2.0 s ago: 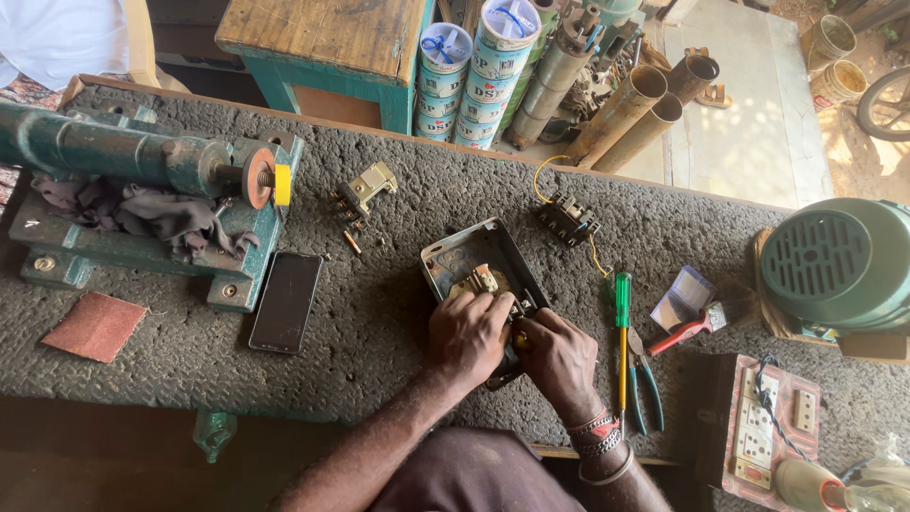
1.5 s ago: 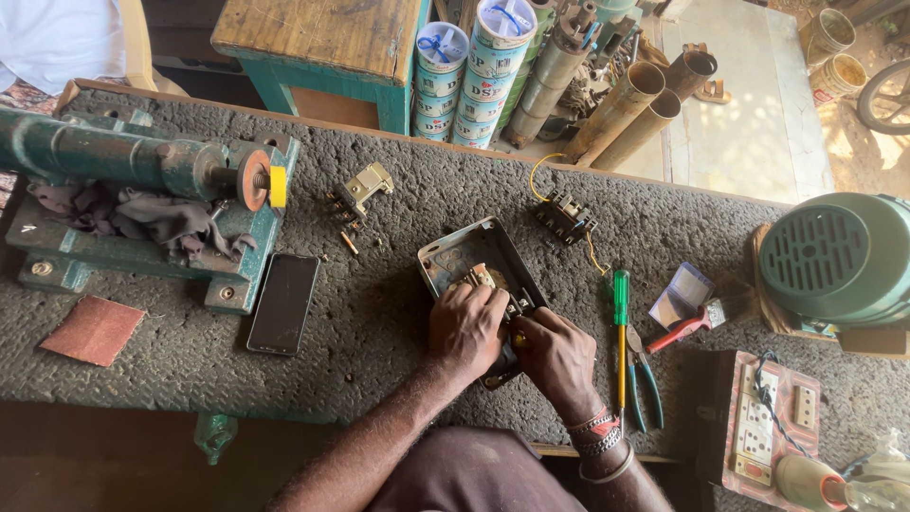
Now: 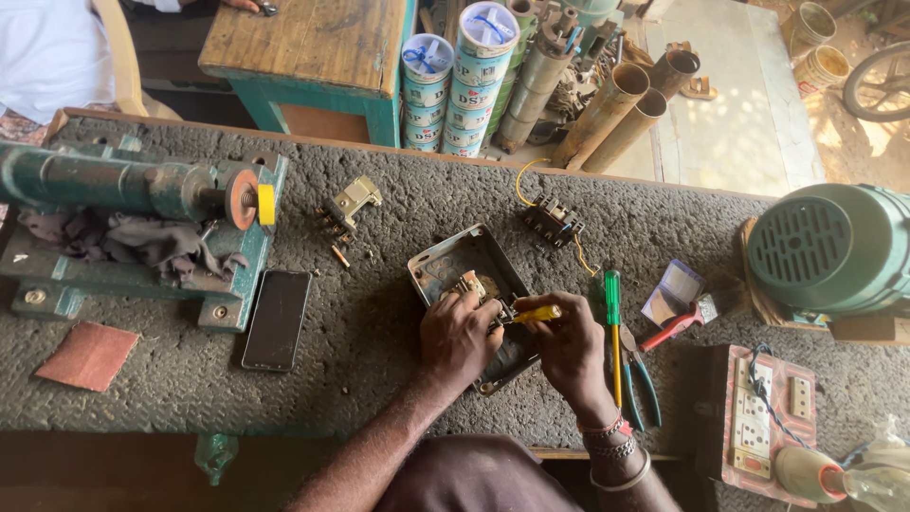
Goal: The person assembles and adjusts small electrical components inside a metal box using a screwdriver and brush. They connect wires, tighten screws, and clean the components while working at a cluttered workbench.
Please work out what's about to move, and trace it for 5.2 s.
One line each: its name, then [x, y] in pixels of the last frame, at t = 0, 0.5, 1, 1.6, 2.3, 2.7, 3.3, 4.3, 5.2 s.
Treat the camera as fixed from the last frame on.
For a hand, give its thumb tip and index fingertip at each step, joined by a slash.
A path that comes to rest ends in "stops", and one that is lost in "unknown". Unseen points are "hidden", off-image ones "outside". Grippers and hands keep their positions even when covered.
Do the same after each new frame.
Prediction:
left hand: [499, 329]/[491, 307] [497, 327]/[491, 309] [499, 328]/[491, 307] [497, 329]/[488, 314] [499, 327]/[488, 308] [497, 327]/[487, 313] [498, 328]/[488, 306] [422, 341]/[430, 333] [453, 352]/[454, 348]
right hand: [530, 320]/[540, 296] [529, 320]/[532, 295] [518, 325]/[529, 306] [519, 326]/[544, 310] [515, 330]/[541, 308] [516, 331]/[545, 315] [508, 326]/[541, 303] [513, 321]/[546, 306] [519, 328]/[547, 307]

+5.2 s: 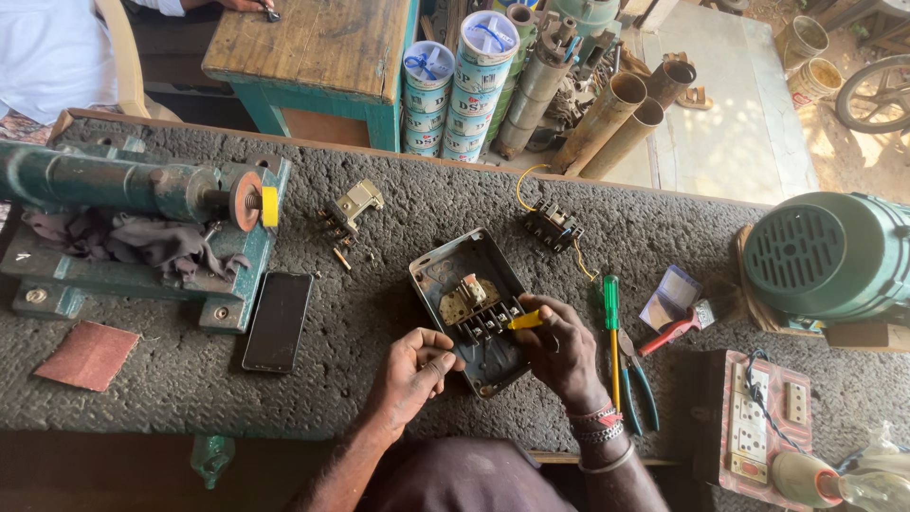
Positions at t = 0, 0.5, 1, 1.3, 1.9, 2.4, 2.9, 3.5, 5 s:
small yellow-handled screwdriver: [525, 321] [532, 317] hidden hidden hidden [573, 385] [572, 383] [574, 382] [517, 330]
left hand: [452, 353]/[453, 349] [460, 358]/[460, 352] [471, 359]/[474, 362] [479, 363]/[476, 367] [472, 346]/[463, 310] [461, 341]/[461, 302] [456, 337]/[463, 302] [457, 336]/[465, 300] [487, 340]/[470, 309]
right hand: [518, 330]/[546, 309] [528, 319]/[552, 306] [485, 370]/[482, 353] [487, 367]/[488, 358] [496, 349]/[498, 336] [491, 347]/[492, 344] [487, 344]/[491, 344] [487, 345]/[491, 340] [516, 330]/[523, 321]

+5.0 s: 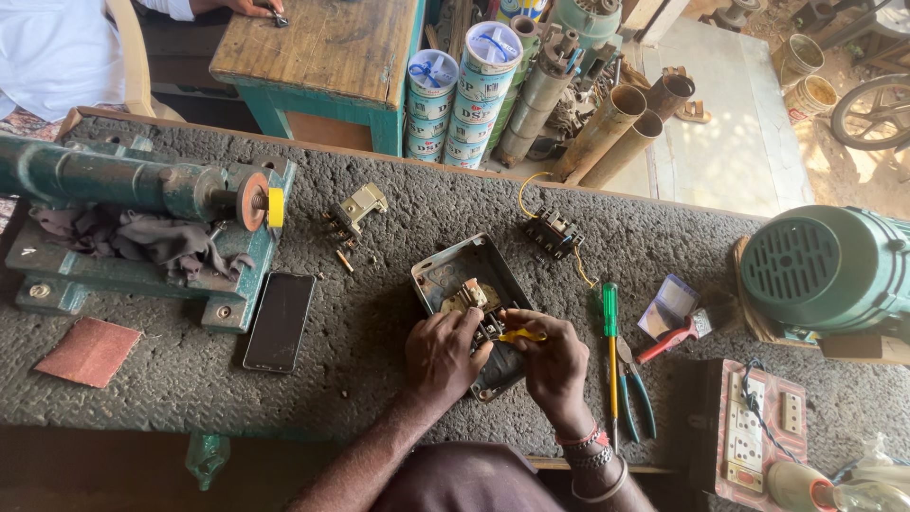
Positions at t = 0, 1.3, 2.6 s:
right hand: [520, 335]/[527, 325] [502, 337]/[522, 324] [501, 341]/[522, 319]

